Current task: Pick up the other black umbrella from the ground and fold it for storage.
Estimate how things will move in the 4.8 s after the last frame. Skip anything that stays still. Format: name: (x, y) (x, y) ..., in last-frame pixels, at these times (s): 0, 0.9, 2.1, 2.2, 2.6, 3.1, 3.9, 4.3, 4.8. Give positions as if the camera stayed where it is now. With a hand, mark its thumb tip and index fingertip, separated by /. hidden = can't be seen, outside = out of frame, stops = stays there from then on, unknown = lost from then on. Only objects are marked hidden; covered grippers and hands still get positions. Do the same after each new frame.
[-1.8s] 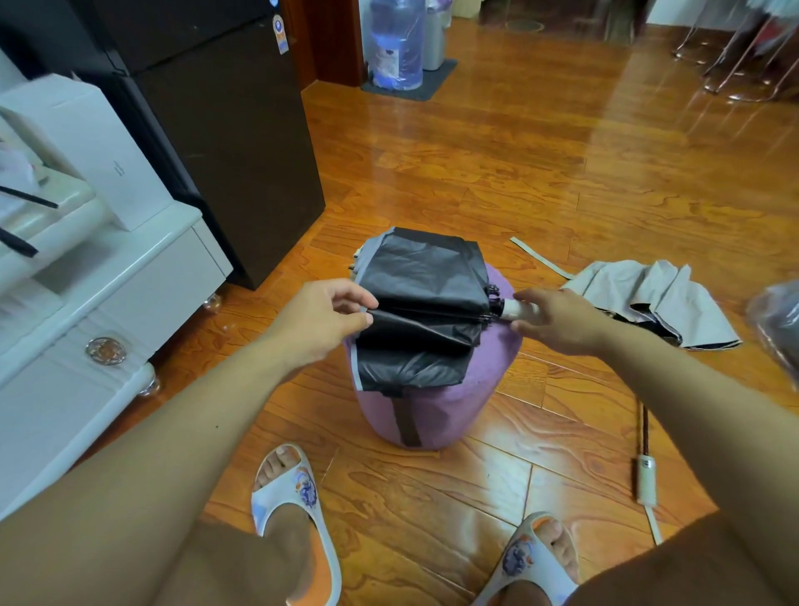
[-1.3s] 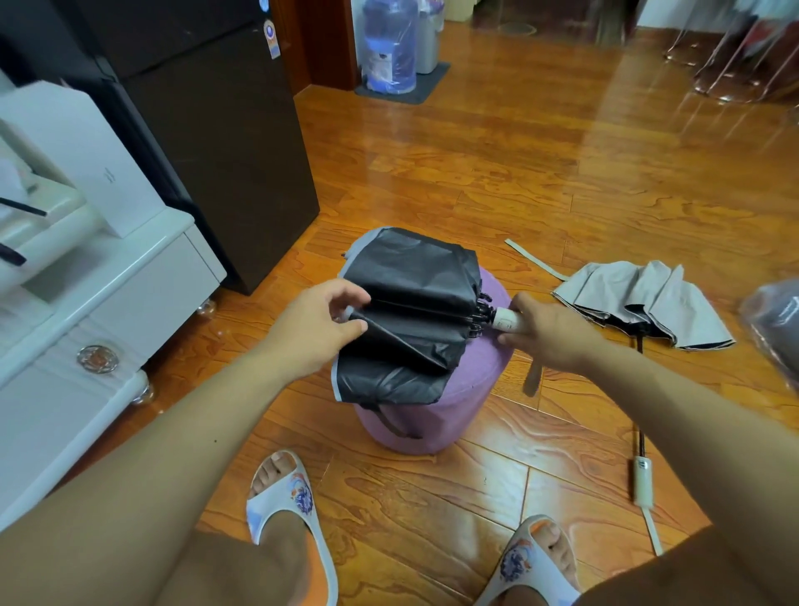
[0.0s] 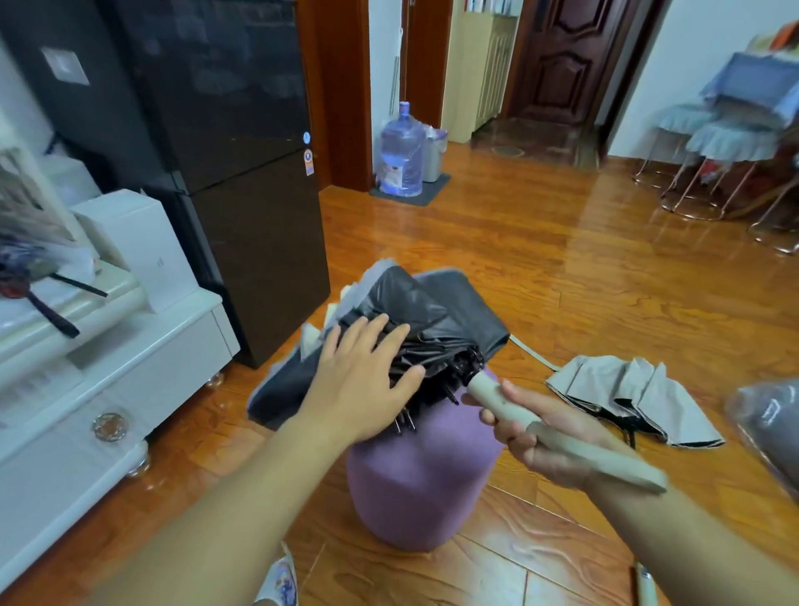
black folding umbrella with white handle: (406, 347) (414, 379) (408, 381) (410, 368) (414, 325) (414, 407) (409, 427) (412, 423) (415, 411)
left hand: (419, 364)/(404, 320) (430, 378)/(417, 338) (366, 381)/(366, 391) (354, 376)/(350, 398) (367, 337)/(371, 355) (385, 411)/(375, 427) (392, 404)/(388, 411) (403, 393)/(408, 398) (406, 393)/(399, 376)
right hand: (502, 395)/(462, 404) (464, 417)/(471, 440) (467, 416)/(482, 416) (469, 405)/(482, 410) (482, 371)/(483, 392) (458, 455)/(480, 453) (462, 477)/(471, 448) (484, 418)/(486, 436) (475, 444)/(480, 439)

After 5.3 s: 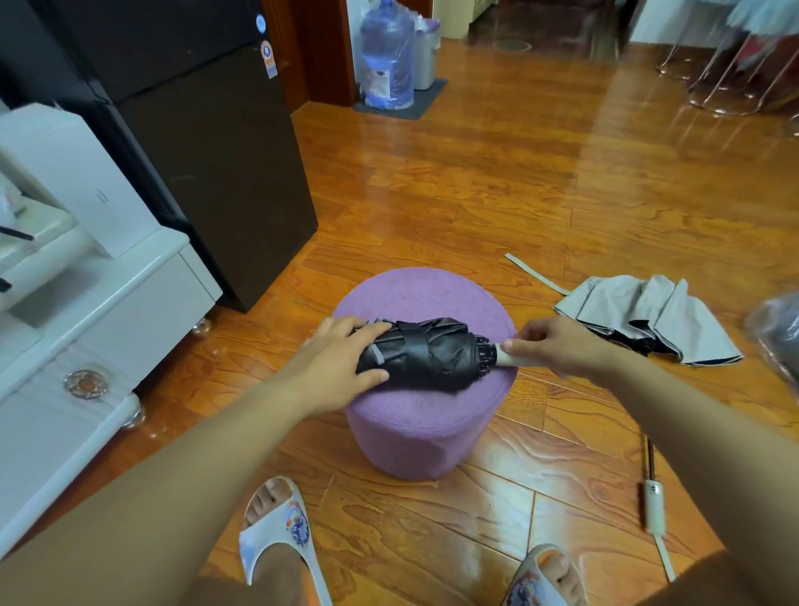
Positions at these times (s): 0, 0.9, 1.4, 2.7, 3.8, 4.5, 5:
black folding umbrella with white handle: (422, 352) (416, 356) (416, 361) (417, 367) stops
left hand: (387, 370)/(387, 316) (381, 385)/(374, 349) (353, 395)/(367, 352) (353, 314)/(361, 315) (351, 321)/(364, 321) (356, 321)/(365, 306) (358, 299)/(369, 301)
right hand: (501, 346)/(514, 353) (414, 371)/(427, 365) (452, 333)/(441, 325) (444, 343)/(460, 347) (460, 338)/(451, 341) (451, 318)/(461, 329) (450, 329)/(446, 329)

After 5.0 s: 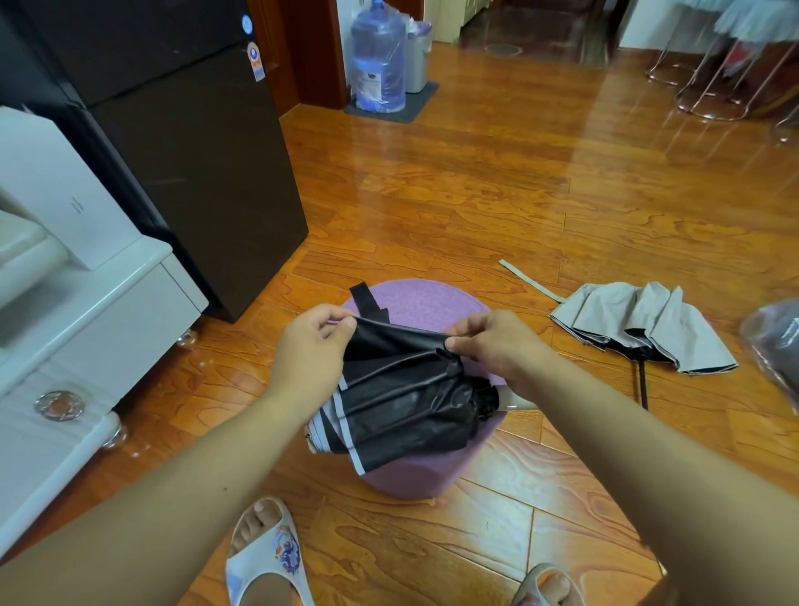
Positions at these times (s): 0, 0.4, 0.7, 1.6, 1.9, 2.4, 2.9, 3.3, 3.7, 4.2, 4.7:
left hand: (349, 318)/(361, 321) (354, 306)/(366, 308) (356, 311)/(367, 319) (361, 322)/(364, 317) (360, 321)/(362, 316) (360, 321)/(362, 316) (359, 320)/(361, 316) (363, 322)/(363, 315) (359, 315)/(358, 296) (355, 317)/(357, 313) (379, 321)/(377, 314)
right hand: (447, 347)/(442, 348) (428, 321)/(426, 315) (431, 333)/(430, 338) (435, 346)/(447, 338) (439, 341)/(456, 347) (427, 337)/(433, 349) (444, 348)/(464, 339) (437, 329)/(442, 336) (446, 327)/(443, 316) (434, 353)/(429, 353) (437, 313)/(438, 323)

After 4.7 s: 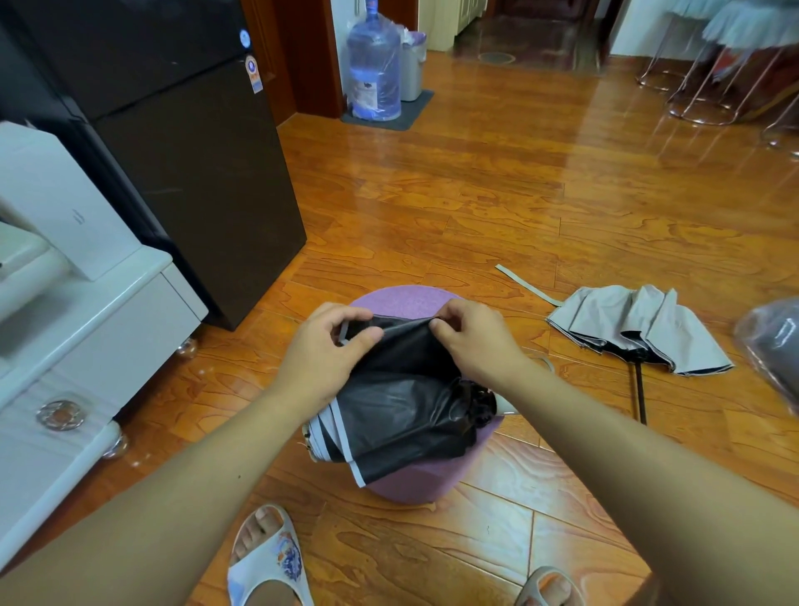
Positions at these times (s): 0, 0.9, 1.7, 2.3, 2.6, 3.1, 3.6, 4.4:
black folding umbrella with white handle: (409, 400) (417, 351) (422, 375) stops
left hand: (377, 327)/(375, 321) (371, 282)/(377, 284) (362, 334)/(369, 323) (360, 330)/(369, 320) (359, 324)/(369, 315) (363, 306)/(374, 308) stops
right hand: (434, 319)/(436, 328) (502, 363)/(510, 345) (476, 351)/(479, 340) (455, 343)/(463, 336) (457, 339)/(463, 332) (453, 313)/(458, 289) (455, 317)/(461, 299) (453, 302)/(449, 284)

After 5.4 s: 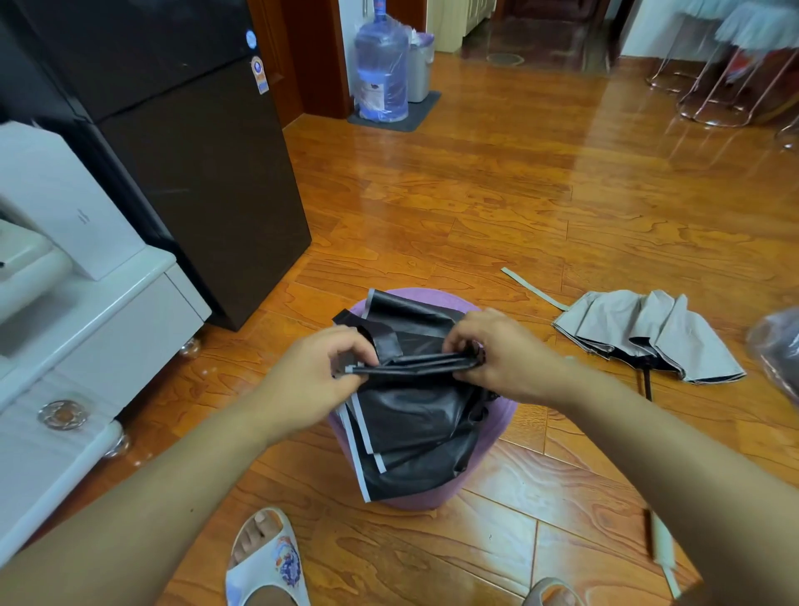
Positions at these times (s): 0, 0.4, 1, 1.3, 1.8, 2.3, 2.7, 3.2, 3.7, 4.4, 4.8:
left hand: (357, 377)/(374, 367) (373, 419)/(381, 385) (362, 443)/(383, 403) (391, 438)/(385, 383) (357, 391)/(384, 364) (344, 394)/(386, 375) (346, 392)/(387, 373) (346, 392)/(385, 373) (346, 393)/(386, 372) (388, 431)/(387, 348) (376, 421)/(387, 356)
right hand: (454, 373)/(446, 354) (456, 383)/(432, 361) (454, 420)/(427, 379) (440, 379)/(444, 387) (436, 389)/(434, 368) (457, 404)/(464, 385) (453, 401)/(457, 381) (441, 403)/(443, 394) (456, 404)/(454, 364) (456, 371)/(451, 362) (460, 393)/(446, 344)

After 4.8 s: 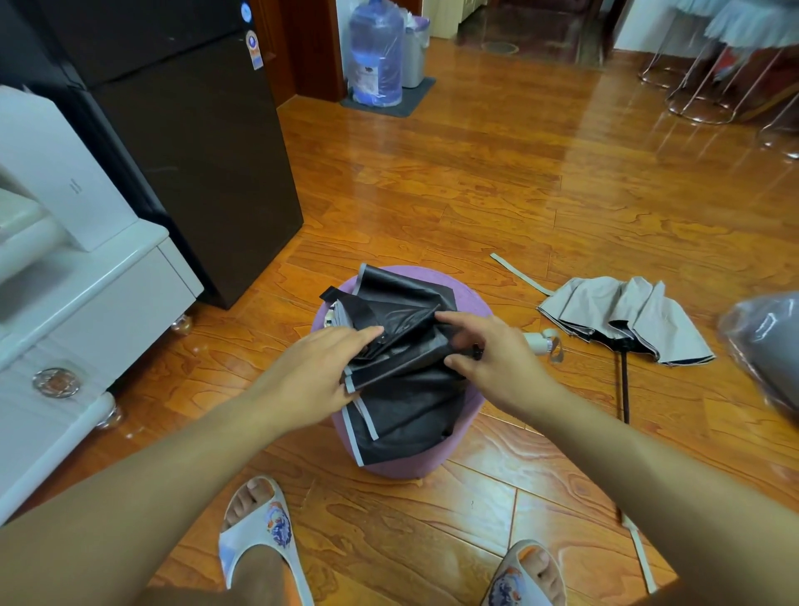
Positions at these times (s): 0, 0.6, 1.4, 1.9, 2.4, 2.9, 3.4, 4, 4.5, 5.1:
left hand: (367, 383)/(378, 323) (335, 367)/(366, 324) (362, 415)/(365, 402) (381, 429)/(369, 394) (365, 421)/(365, 405) (367, 413)/(362, 411) (360, 388)/(357, 393) (358, 369)/(356, 378) (358, 388)/(349, 392) (380, 428)/(364, 412)
right hand: (447, 358)/(434, 312) (449, 384)/(436, 361) (431, 415)/(423, 366) (451, 388)/(442, 374) (473, 393)/(465, 377) (450, 389)/(436, 372) (447, 417)/(466, 393) (444, 374)/(461, 396) (445, 388)/(461, 402) (454, 399)/(455, 412)

